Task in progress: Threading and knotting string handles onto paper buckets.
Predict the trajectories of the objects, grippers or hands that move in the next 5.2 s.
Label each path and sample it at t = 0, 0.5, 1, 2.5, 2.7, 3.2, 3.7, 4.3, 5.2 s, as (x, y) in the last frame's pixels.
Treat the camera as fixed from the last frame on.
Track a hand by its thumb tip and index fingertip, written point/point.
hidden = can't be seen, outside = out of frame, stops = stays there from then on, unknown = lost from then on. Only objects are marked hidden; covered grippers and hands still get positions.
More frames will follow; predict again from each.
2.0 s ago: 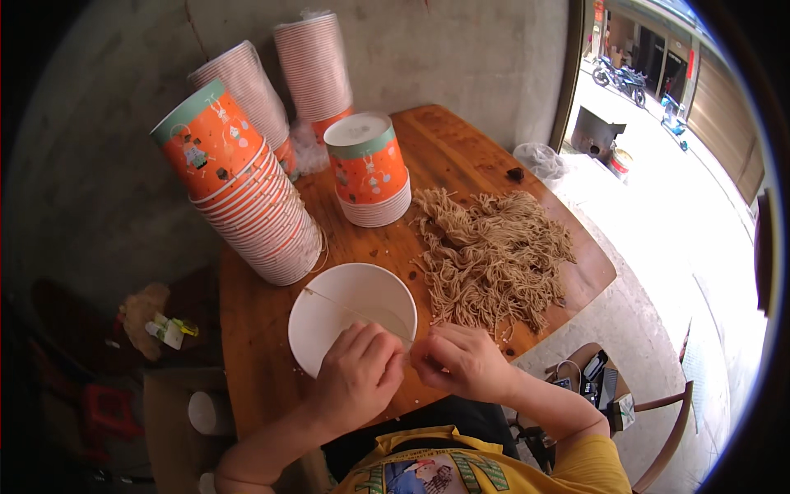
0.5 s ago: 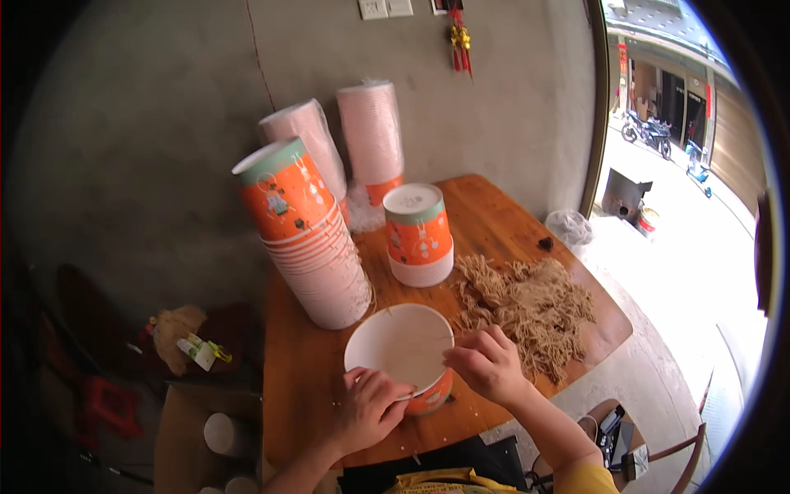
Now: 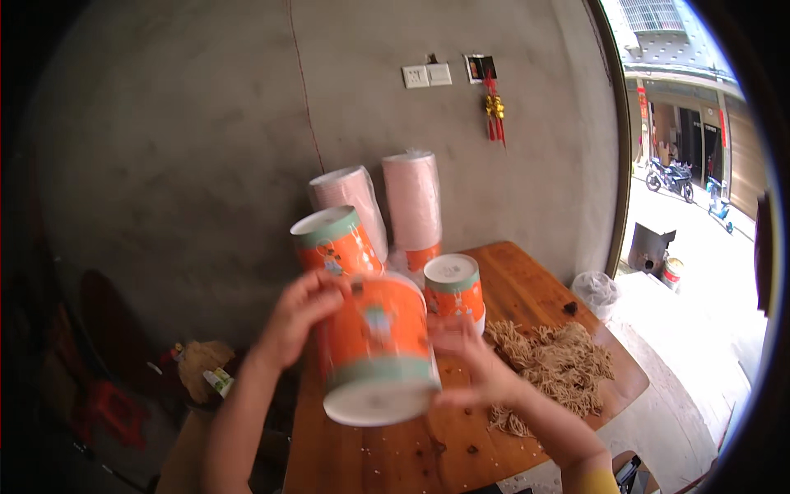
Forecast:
orange paper bucket with green band: (375, 351) (329, 217) (339, 252) stops
orange paper bucket with green band: (453, 289) (453, 289) (457, 291) (417, 399) stops
piece of tan twine: hidden hidden hidden hidden (515, 420) (490, 449) (452, 467) (453, 445) (488, 434)
left hand: (335, 295)/(344, 289) (307, 226)/(284, 191) (306, 269)/(289, 245) (438, 434)/(443, 415) (463, 439)/(464, 409) (463, 471)/(469, 473) (440, 474)/(443, 465) (432, 449)/(436, 438) (431, 432)/(444, 413)
right hand: (433, 401)/(426, 339) (398, 207)/(400, 199) (439, 290)/(444, 273) (518, 406)/(514, 402) (516, 412)/(516, 409) (523, 429)/(523, 424) (449, 474)/(446, 467) (461, 450)/(462, 453) (451, 428)/(457, 427)

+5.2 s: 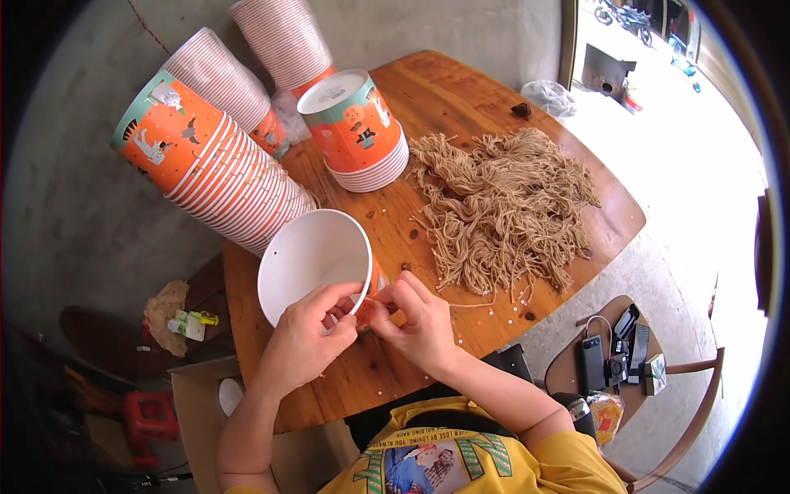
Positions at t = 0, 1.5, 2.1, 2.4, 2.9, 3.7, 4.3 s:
orange paper bucket with green band: (318, 269) (332, 270) (352, 273) stops
piece of tan twine: (432, 305) (373, 272) (360, 276) (402, 268) (414, 271) (423, 276) (408, 283)
left hand: (348, 320)/(359, 287) (375, 269)/(386, 263) (387, 283)/(395, 270) (403, 284)/(414, 283) (408, 276)/(414, 278) (404, 294)/(406, 279) (395, 287)/(398, 245)
right hand: (378, 304)/(383, 303) (372, 279)/(374, 282) (353, 278)/(351, 286) (382, 223)/(386, 234) (425, 275)/(430, 264) (452, 252)/(453, 221) (409, 287)/(417, 276)

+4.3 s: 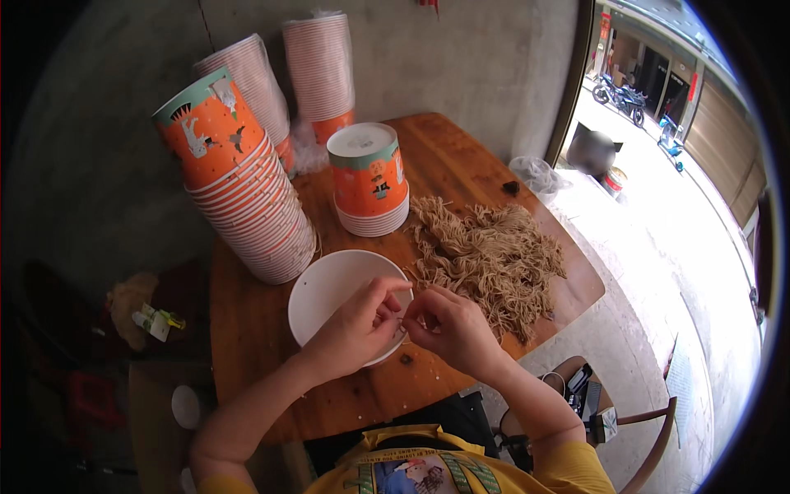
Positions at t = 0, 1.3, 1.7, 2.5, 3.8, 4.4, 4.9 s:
orange paper bucket with green band: (349, 306) (349, 306) (349, 306) (349, 306) (349, 306) (372, 309) (355, 298)
piece of tan twine: (407, 321) (412, 328) (414, 325) (411, 330) (406, 341) (376, 334) (356, 316)
left hand: (394, 324)/(404, 288) (404, 326)/(404, 298) (403, 324)/(403, 297) (399, 326)/(401, 311) (391, 336)/(395, 322) (352, 370)/(350, 359) (360, 337)/(354, 338)
right hand: (408, 325)/(416, 317) (414, 326)/(421, 324) (419, 328)/(424, 317) (422, 332)/(424, 327) (415, 352)/(420, 338) (386, 313)/(383, 307) (360, 297)/(360, 290)

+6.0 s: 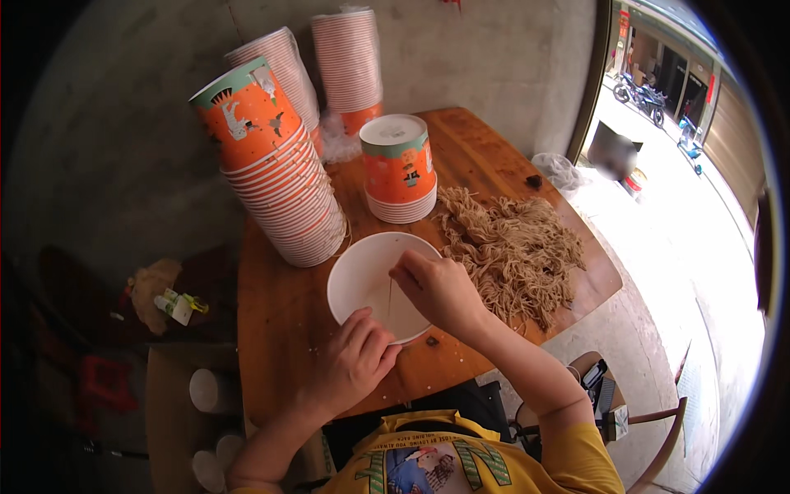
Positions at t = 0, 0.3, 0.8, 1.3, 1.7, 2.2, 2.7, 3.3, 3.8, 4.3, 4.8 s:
orange paper bucket with green band: (385, 289) (398, 289) (376, 285) (385, 275) (385, 275) (385, 275) (376, 274) (363, 276) (369, 278) (375, 281) (387, 279)
piece of tan twine: (390, 296) (409, 273) (429, 250) (399, 273) (386, 281) (383, 277) (380, 275) (357, 272) (368, 276) (374, 278) (384, 278)
left hand: (393, 349)/(390, 339) (361, 339)/(362, 334) (312, 287)/(319, 287) (393, 304)/(401, 277) (441, 287)/(436, 274) (431, 266)/(429, 265) (412, 305)/(409, 285) (381, 307)/(388, 279) (398, 310)/(407, 288) (415, 295)/(411, 298) (413, 272)/(415, 275)
right hand: (397, 270)/(408, 272) (415, 258)/(411, 260) (556, 226)/(548, 221) (493, 237)/(478, 247) (444, 304)/(442, 297) (448, 271)/(442, 274) (439, 295)/(439, 292) (403, 301)/(404, 292) (416, 307)/(420, 301) (434, 311)/(435, 304) (451, 279)/(449, 276)

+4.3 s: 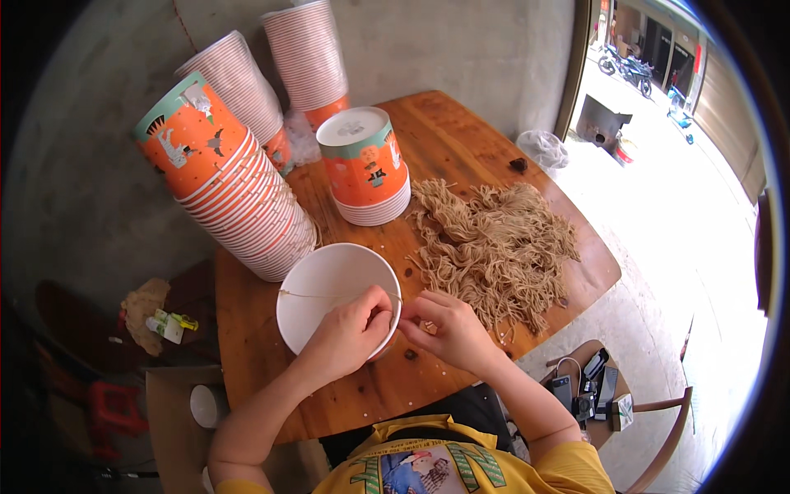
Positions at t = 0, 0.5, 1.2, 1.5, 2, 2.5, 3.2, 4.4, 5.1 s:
piece of tan twine: (339, 298) (349, 298) (393, 291) (400, 296) (398, 302) (409, 302) (377, 319) (383, 314) (393, 308)
left hand: (384, 313)/(381, 316) (379, 290)/(382, 293) (404, 304)/(406, 310) (409, 308)/(414, 310) (406, 299)/(412, 301) (403, 305)/(403, 297) (398, 296)/(400, 291) (398, 313)/(387, 298) (397, 327)/(387, 314)
right hand: (408, 327)/(408, 319) (423, 293)/(421, 288) (396, 291)/(381, 279) (405, 275)/(391, 261) (418, 314)/(425, 304) (418, 308)/(426, 302) (393, 321)/(405, 312) (413, 318)/(415, 308) (423, 327)/(417, 314)

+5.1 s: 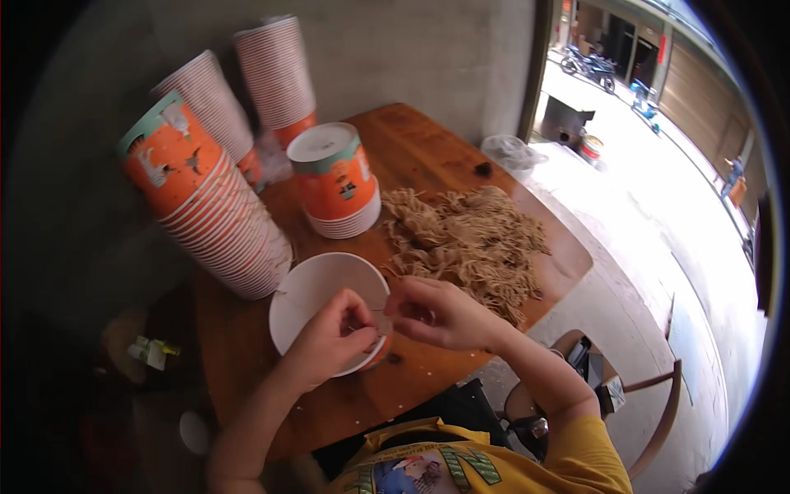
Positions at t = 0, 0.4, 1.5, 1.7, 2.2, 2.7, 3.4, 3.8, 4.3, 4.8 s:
piece of tan twine: (370, 314) (372, 313) (373, 311) (377, 310) (376, 309) (380, 315) (381, 321) (386, 319) (378, 313) (375, 311)
left hand: (376, 332)/(365, 321) (374, 324)/(363, 312) (375, 325)/(369, 319) (375, 324)/(366, 306) (374, 323)/(365, 302) (377, 322)/(367, 306) (382, 330)/(378, 311) (378, 325)/(375, 309) (382, 325)/(377, 309) (376, 329)/(370, 316)

